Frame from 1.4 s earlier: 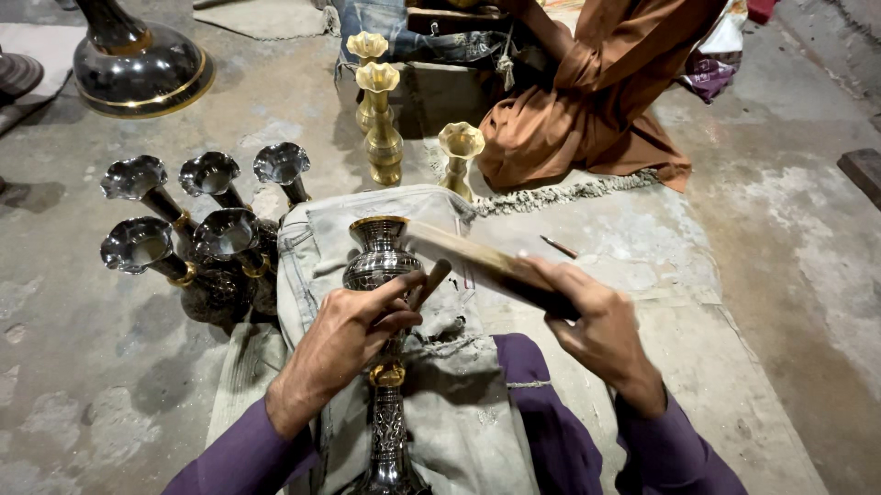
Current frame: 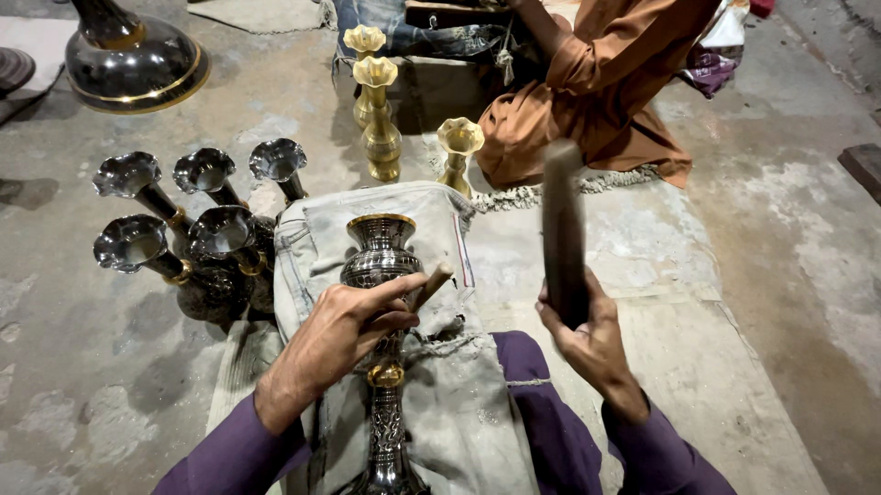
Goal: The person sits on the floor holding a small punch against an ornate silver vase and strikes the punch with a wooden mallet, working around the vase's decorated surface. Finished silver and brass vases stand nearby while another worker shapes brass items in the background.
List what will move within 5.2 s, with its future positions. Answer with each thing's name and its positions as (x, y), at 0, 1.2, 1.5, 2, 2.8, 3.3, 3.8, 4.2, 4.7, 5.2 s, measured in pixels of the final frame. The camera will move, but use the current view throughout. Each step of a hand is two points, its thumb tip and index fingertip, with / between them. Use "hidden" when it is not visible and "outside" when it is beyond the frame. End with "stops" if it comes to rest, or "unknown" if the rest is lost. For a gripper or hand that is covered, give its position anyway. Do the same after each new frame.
wooden mallet stick: (563, 237) (501, 267) (520, 242) (481, 234) (458, 248) (484, 255) (582, 284) (543, 263) (521, 262) (539, 257)
small punch: (431, 286) (420, 284) (415, 277) (424, 277) (320, 194) (314, 184) (407, 247) (441, 276) stops
engraved dark silver vase: (385, 357) (385, 357) (385, 357) (385, 357) (394, 338) (385, 349) stops
left hand: (403, 326)/(422, 273) (402, 313)/(420, 272) (398, 315)/(408, 267) (407, 313)/(418, 268) (343, 212)/(328, 184) (350, 211)/(327, 172) (405, 277)/(417, 232) (424, 300)/(443, 263) stops
right hand: (544, 310)/(548, 258) (533, 315)/(529, 260) (530, 281)/(529, 234) (533, 271)/(520, 229) (460, 317)/(441, 249) (471, 326)/(460, 257) (506, 348)/(514, 329) (552, 318)/(568, 266) (584, 309)/(560, 253) (607, 297)/(592, 232)

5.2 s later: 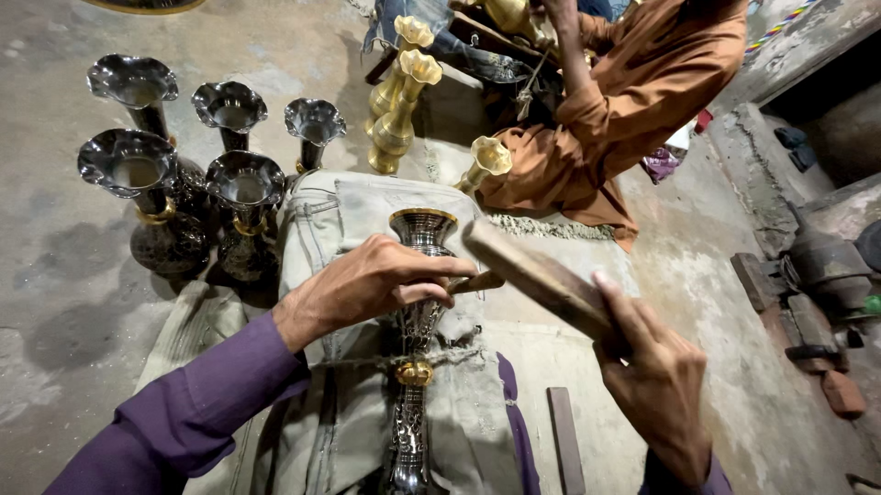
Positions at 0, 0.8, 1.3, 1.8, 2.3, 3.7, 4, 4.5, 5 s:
wooden mallet stick: (551, 286) (635, 298) (605, 312) (556, 311) (559, 313) (562, 316) (554, 295) (643, 277) (659, 306)
right hand: (601, 335)/(613, 276) (598, 343)/(619, 290) (589, 344)/(606, 296) (600, 342)/(608, 308) (598, 353)/(616, 316) (591, 365)/(612, 330) (577, 356)/(591, 304) (591, 343)/(612, 295) (576, 341)/(596, 301)

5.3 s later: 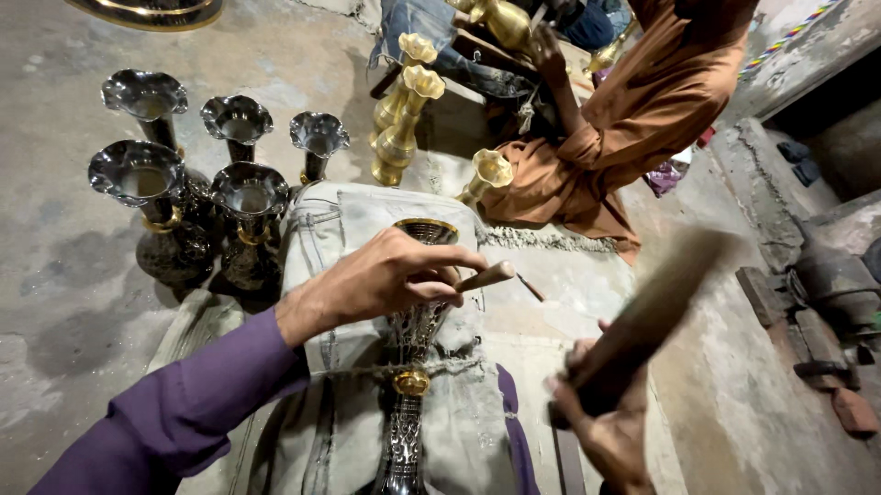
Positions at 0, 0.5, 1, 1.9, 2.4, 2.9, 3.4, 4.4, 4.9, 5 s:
wooden mallet stick: (644, 323) (553, 302) (591, 295) (604, 298) (634, 320) (642, 319) (674, 335) (619, 346) (627, 340) (554, 297)
small punch: (483, 279) (489, 286) (489, 284) (490, 290) (487, 295) (486, 296) (485, 297) (487, 297) (485, 294) (487, 286)
right hand: (552, 382)/(594, 338) (545, 367)/(573, 317) (611, 353)/(642, 300) (599, 357)/(626, 321) (593, 366)/(620, 337) (591, 364)/(613, 329) (592, 372)/(610, 346) (596, 388)/(622, 351) (572, 372)/(600, 324) (572, 369)/(593, 314)

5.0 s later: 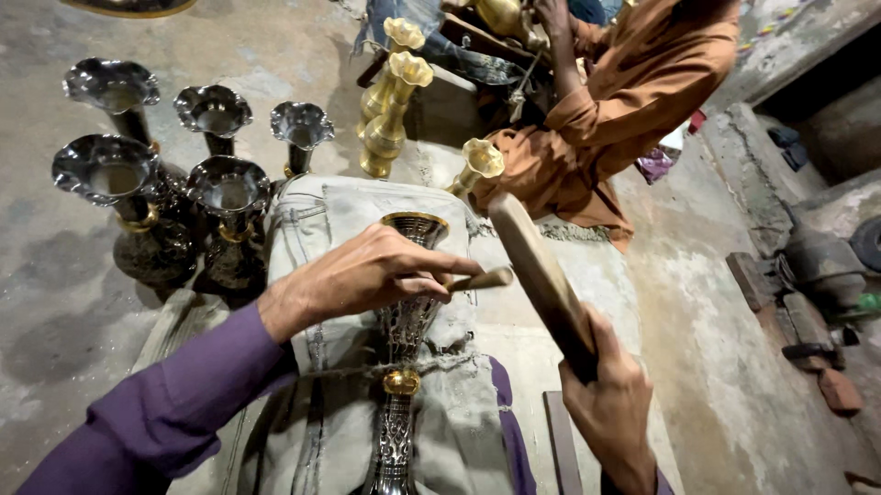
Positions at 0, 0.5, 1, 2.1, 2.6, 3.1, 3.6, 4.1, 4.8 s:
wooden mallet stick: (548, 289) (653, 285) (687, 333) (530, 309) (571, 283) (556, 280) (560, 279) (565, 286) (560, 303)
right hand: (566, 361)/(587, 305) (568, 339)/(594, 300) (563, 343)/(585, 326) (551, 361)/(564, 308) (596, 336)/(618, 285) (585, 338)/(610, 287) (583, 345)/(610, 294) (584, 352)/(609, 302) (573, 359)/(600, 313)

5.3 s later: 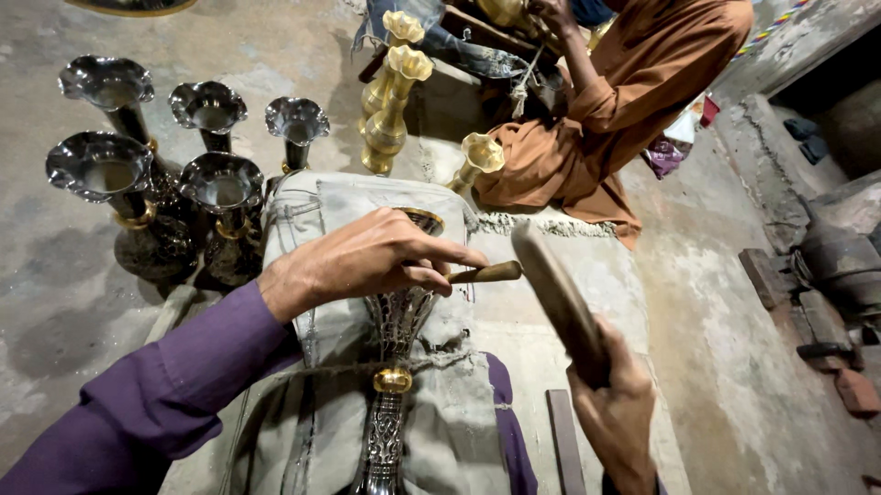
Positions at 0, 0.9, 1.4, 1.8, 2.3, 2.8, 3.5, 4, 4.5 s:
wooden mallet stick: (564, 302) (501, 326) (575, 317) (585, 334) (606, 324) (615, 336) (566, 284) (575, 237) (594, 196)
small punch: (486, 274) (495, 271) (496, 277) (496, 279) (493, 280) (487, 275) (444, 245) (442, 239) (446, 237)
left hand: (446, 284)/(491, 256) (459, 288)/(500, 259) (457, 288)/(498, 265) (457, 289)/(494, 269) (458, 295)/(495, 266) (451, 287)/(491, 257) (423, 273)/(445, 230) (426, 271)/(446, 222) (427, 270)/(448, 224)
right hand: (575, 360)/(591, 326) (514, 381)/(523, 322) (560, 361)/(583, 333) (553, 362)/(575, 327) (555, 367)/(569, 331) (560, 367)/(576, 331) (538, 364)/(568, 309) (597, 309)/(604, 239) (628, 288)/(641, 198)

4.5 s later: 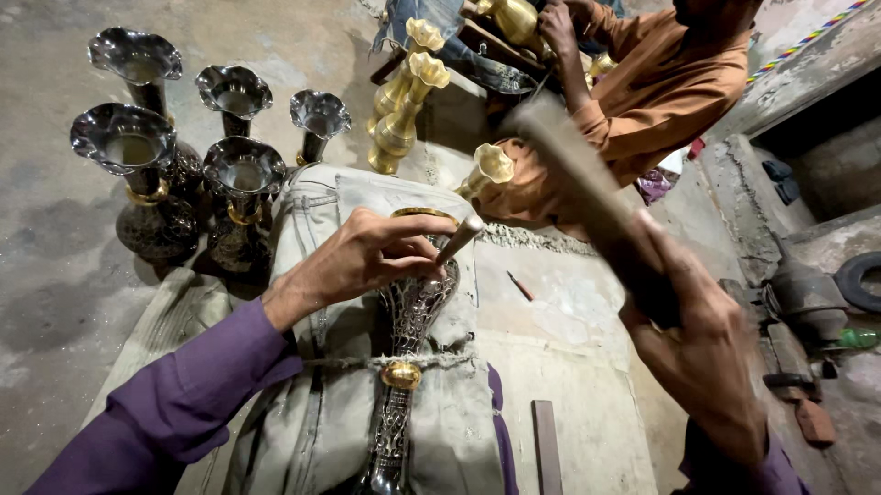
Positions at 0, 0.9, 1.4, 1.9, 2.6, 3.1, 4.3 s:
wooden mallet stick: (603, 213) (566, 234) (578, 232) (587, 238) (570, 257) (567, 249) (645, 310)
small punch: (458, 241) (458, 245) (459, 247) (459, 249) (460, 250) (461, 247) (481, 274)
left hand: (437, 271)/(462, 227) (436, 271)/(462, 232) (435, 270)/(460, 235) (433, 275)/(462, 238) (434, 270)/(463, 236) (432, 271)/(463, 234) (443, 290)/(489, 257)
right hand: (627, 303)/(648, 219) (619, 302)/(632, 231) (613, 299)/(635, 234) (621, 302)/(646, 241) (619, 316)/(631, 257) (614, 308)/(627, 249) (600, 326)/(624, 295)

